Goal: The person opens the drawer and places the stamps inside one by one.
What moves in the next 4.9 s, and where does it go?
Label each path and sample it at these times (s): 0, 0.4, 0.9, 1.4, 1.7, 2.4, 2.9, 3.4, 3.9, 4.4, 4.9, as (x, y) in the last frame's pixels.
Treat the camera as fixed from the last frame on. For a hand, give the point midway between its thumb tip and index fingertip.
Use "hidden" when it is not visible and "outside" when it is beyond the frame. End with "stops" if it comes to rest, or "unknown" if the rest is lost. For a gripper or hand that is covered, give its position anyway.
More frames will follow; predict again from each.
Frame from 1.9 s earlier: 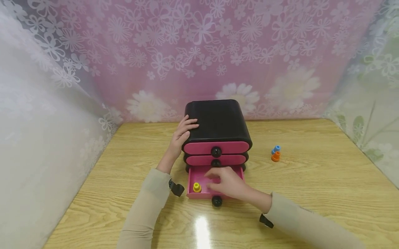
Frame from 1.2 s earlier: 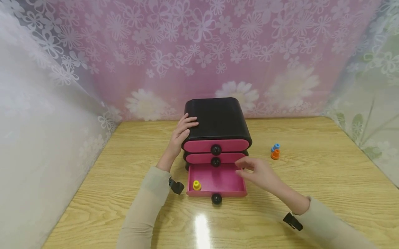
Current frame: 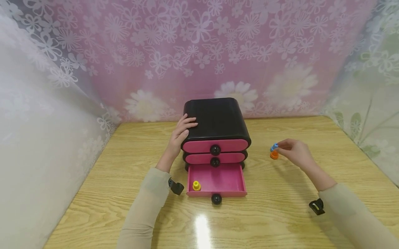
orange stamp: (274, 155) (274, 155) (274, 156) (271, 158) (267, 156) (249, 167) (231, 176) (218, 182) (212, 183) stops
right hand: (280, 147) (281, 150) (279, 152) (277, 155) (273, 154) (255, 166) (237, 175) (224, 182) (217, 181) stops

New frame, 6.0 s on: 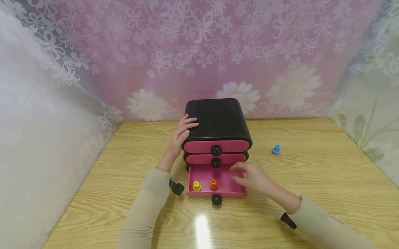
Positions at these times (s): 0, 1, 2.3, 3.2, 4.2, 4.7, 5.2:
blue stamp: (276, 149) hidden (276, 149) (275, 150) (244, 172) (232, 181) (231, 183)
right hand: (236, 175) (273, 150) (280, 145) (280, 148) (248, 172) (236, 181) (234, 183)

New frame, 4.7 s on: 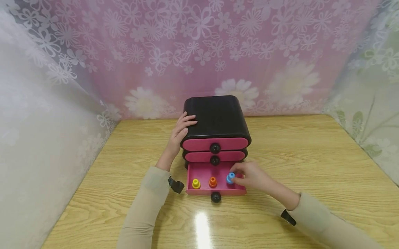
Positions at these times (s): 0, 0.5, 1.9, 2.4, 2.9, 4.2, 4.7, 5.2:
pink drawer with black knob: (216, 180) (216, 180) (216, 180) (216, 180) (216, 180) (216, 178) (216, 177) (215, 171)
right hand: (235, 178) (233, 181) (227, 198) (226, 203) (224, 202) (222, 195) (222, 193) (221, 181)

